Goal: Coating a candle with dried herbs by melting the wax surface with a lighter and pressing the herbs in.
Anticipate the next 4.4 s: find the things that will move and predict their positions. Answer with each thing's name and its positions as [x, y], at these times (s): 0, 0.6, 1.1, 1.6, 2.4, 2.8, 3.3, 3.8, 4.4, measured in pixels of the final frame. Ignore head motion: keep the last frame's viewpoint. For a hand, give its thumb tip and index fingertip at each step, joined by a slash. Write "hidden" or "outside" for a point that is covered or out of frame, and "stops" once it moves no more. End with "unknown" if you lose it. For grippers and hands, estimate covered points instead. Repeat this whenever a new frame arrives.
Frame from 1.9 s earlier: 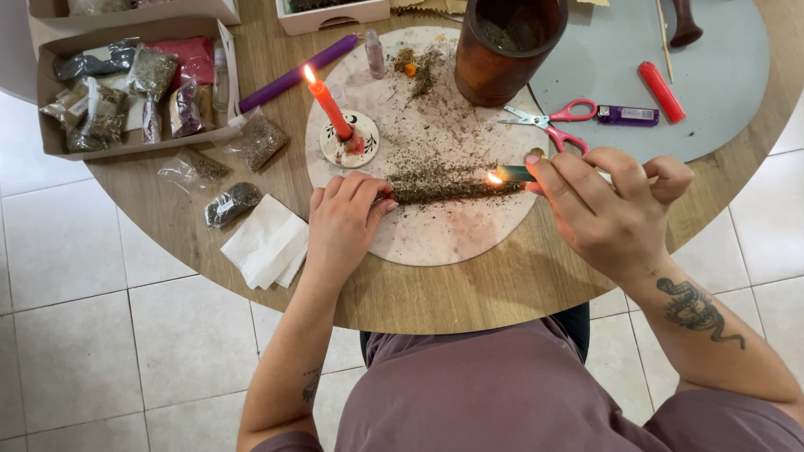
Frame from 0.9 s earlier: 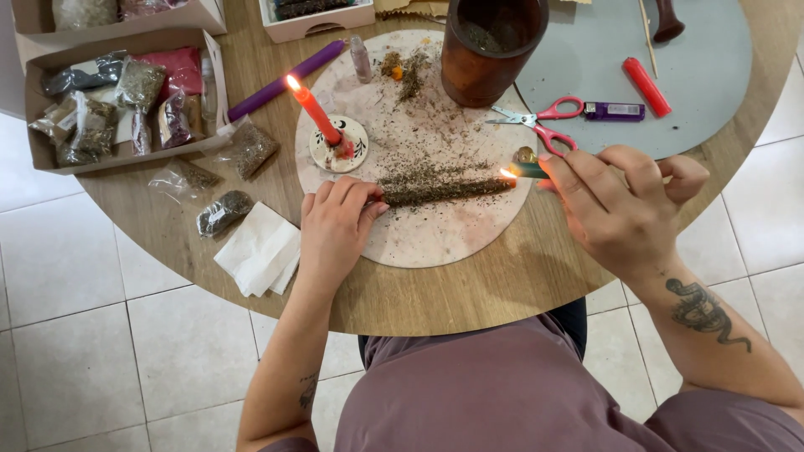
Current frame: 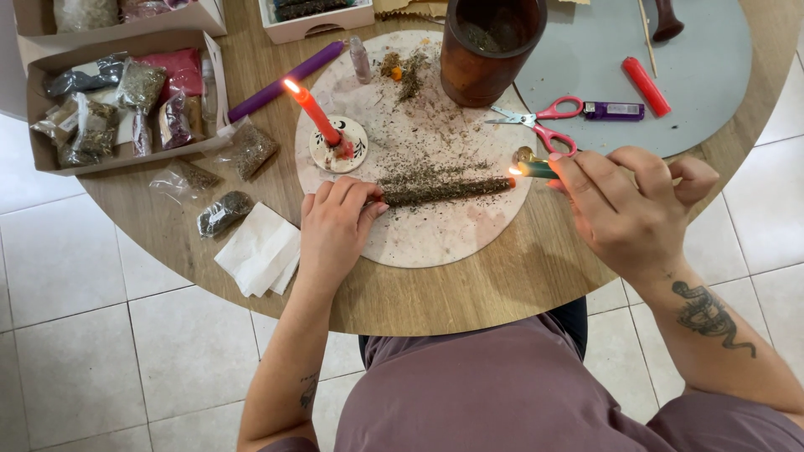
short green candle: [541, 169] [553, 169] [557, 165] [550, 194] [500, 137] stops
left hand: [383, 204]/[375, 194] [383, 204]/[375, 195] [383, 204]/[377, 195] [388, 207]/[380, 195] [391, 211]/[380, 196] [388, 209]/[379, 196] [380, 202]/[370, 197] [388, 215]/[375, 190] [441, 269]/[412, 208]
right hand: [565, 160]/[559, 157] [579, 158]/[572, 159] [569, 163]/[572, 149] [567, 186]/[543, 166] [496, 140]/[506, 130] [505, 141]/[513, 128] [536, 134]/[541, 118] [510, 226]/[508, 207] [477, 252]/[482, 196]

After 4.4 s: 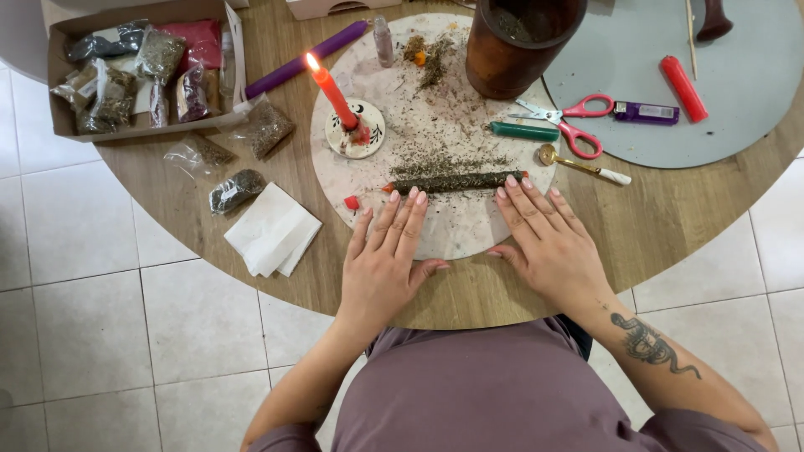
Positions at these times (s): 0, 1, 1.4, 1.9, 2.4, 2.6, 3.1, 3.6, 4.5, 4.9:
left hand: [448, 263]/[423, 198] [406, 218]/[393, 181] [457, 268]/[441, 189] [460, 249]/[435, 167] [459, 245]/[432, 164] [456, 244]/[431, 164] [453, 242]/[431, 163] [468, 243]/[433, 161] [460, 254]/[439, 169] [461, 250]/[440, 163]
right hand: [486, 248]/[497, 191] [505, 209]/[504, 185] [455, 250]/[465, 187] [451, 235]/[463, 169] [453, 225]/[463, 169] [453, 224]/[463, 171] [453, 221]/[462, 171] [453, 219]/[469, 153] [453, 232]/[465, 160] [451, 227]/[462, 157]

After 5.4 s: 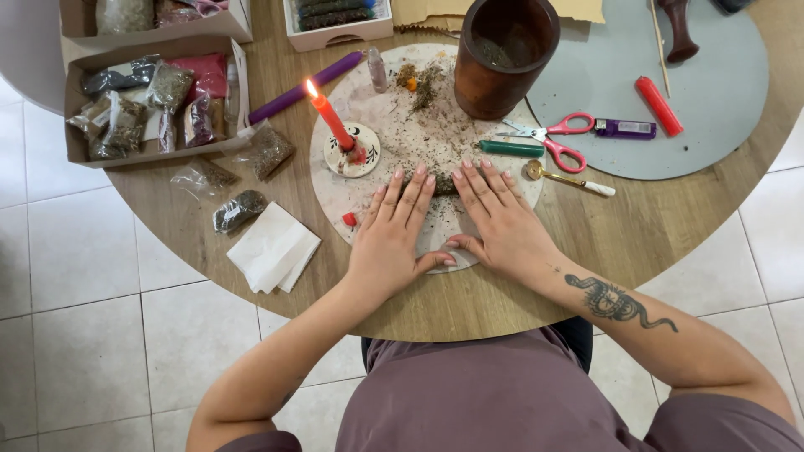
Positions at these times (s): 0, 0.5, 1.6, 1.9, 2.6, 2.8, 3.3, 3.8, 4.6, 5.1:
herb-coated orange candle: [442, 186] [443, 184] [446, 189] [448, 188] [448, 202] [445, 202] [446, 193] [444, 178] stops
left hand: [455, 264]/[430, 181] [453, 259]/[431, 178] [456, 258]/[434, 178] [437, 246]/[399, 173] [409, 226]/[390, 179] [409, 224]/[392, 179] [421, 236]/[405, 186] [458, 246]/[429, 178] [461, 254]/[435, 182] [462, 249]/[433, 176]
right hand: [445, 243]/[455, 174] [445, 238]/[455, 172] [450, 239]/[458, 172] [487, 222]/[498, 168] [503, 204]/[507, 186] [502, 203]/[500, 187] [475, 229]/[473, 212] [449, 229]/[457, 175] [452, 226]/[455, 176] [449, 220]/[453, 169]

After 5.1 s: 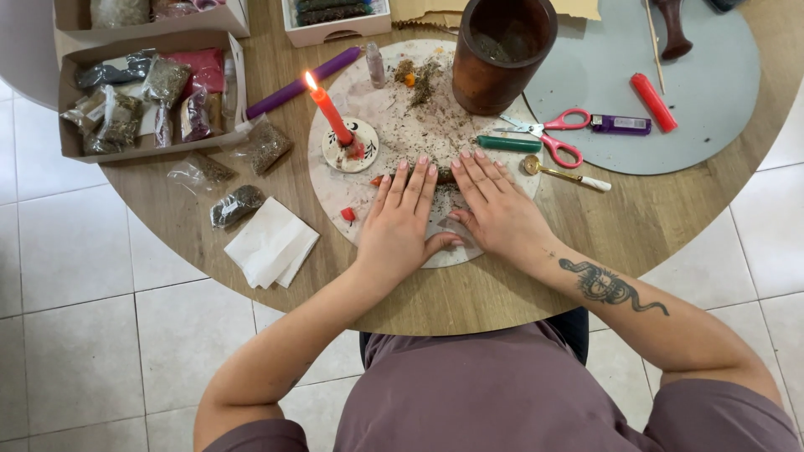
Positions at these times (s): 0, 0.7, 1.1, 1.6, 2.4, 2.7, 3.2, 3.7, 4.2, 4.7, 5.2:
herb-coated orange candle: [442, 177] [441, 180] [443, 179] [442, 178] [443, 179] [443, 174] [443, 177] [449, 184] [447, 180] [467, 51] [438, 69]
left hand: [461, 242]/[433, 169] [461, 252]/[434, 178] [461, 249]/[434, 174] [459, 251]/[434, 175] [461, 251]/[435, 176] [458, 234]/[433, 165] [459, 241]/[434, 171] [447, 220]/[440, 171] [413, 179]/[433, 147] [485, 110]/[464, 68] [451, 89]/[447, 64]
right hand: [448, 213]/[452, 163] [450, 222]/[454, 171] [450, 219]/[453, 168] [451, 223]/[453, 168] [449, 226]/[454, 172] [449, 214]/[453, 160] [448, 220]/[453, 165] [463, 202]/[460, 174] [468, 185]/[472, 165] [469, 118]/[494, 95] [481, 123]/[452, 126]

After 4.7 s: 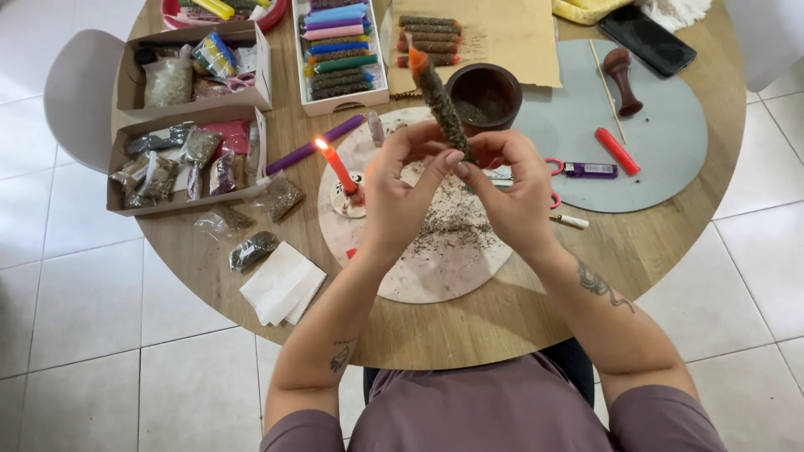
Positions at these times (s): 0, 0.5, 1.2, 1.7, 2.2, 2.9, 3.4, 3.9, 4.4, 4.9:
herb-coated orange candle: [443, 113] [424, 127] [421, 126] [422, 123] [426, 126] [432, 128] [437, 132] [444, 136] [452, 142] [455, 148]
left hand: [459, 155]/[441, 125] [434, 142]/[431, 123] [423, 143]/[422, 122] [425, 147]/[420, 125] [430, 150]/[423, 127] [430, 154]/[429, 135] [436, 156]/[436, 142] [442, 160]/[442, 141] [451, 165]/[452, 149] [457, 170]/[453, 153]
right hand: [449, 162]/[468, 145] [462, 168]/[439, 171] [454, 190]/[438, 190] [450, 185]/[429, 184] [455, 178]/[432, 180] [465, 174]/[434, 185] [463, 178]/[441, 181] [467, 179]/[448, 182] [470, 177]/[450, 173] [474, 174]/[451, 172]

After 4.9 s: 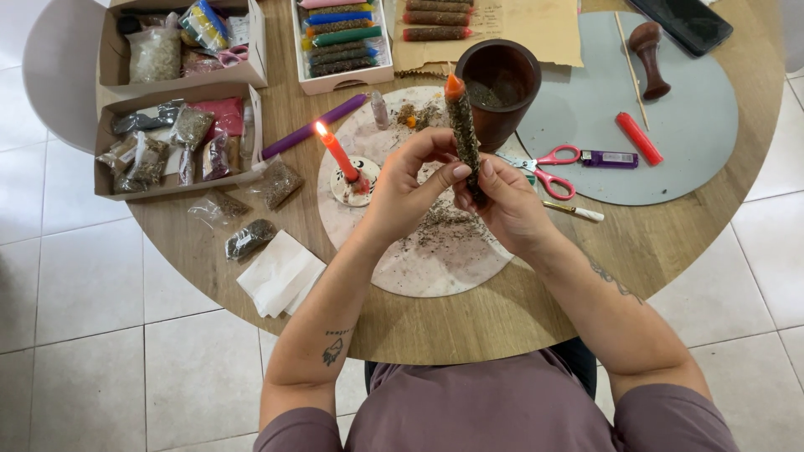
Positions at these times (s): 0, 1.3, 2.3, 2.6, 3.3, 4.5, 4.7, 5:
herb-coated orange candle: [465, 138] [444, 106] [432, 109] [423, 112] [425, 114] [421, 119] [415, 123] [414, 124]
left hand: [467, 164]/[464, 146] [440, 140]/[454, 113] [441, 142]/[448, 129] [441, 139]/[448, 122] [435, 137]/[447, 126] [433, 134]/[434, 103] [421, 133]/[429, 114] [425, 133]/[426, 103]
right hand: [485, 166]/[460, 162] [461, 178]/[443, 173] [444, 188]/[436, 172] [443, 187]/[438, 170] [439, 191]/[433, 174] [441, 192]/[433, 177] [437, 194]/[427, 181] [436, 194]/[427, 180]

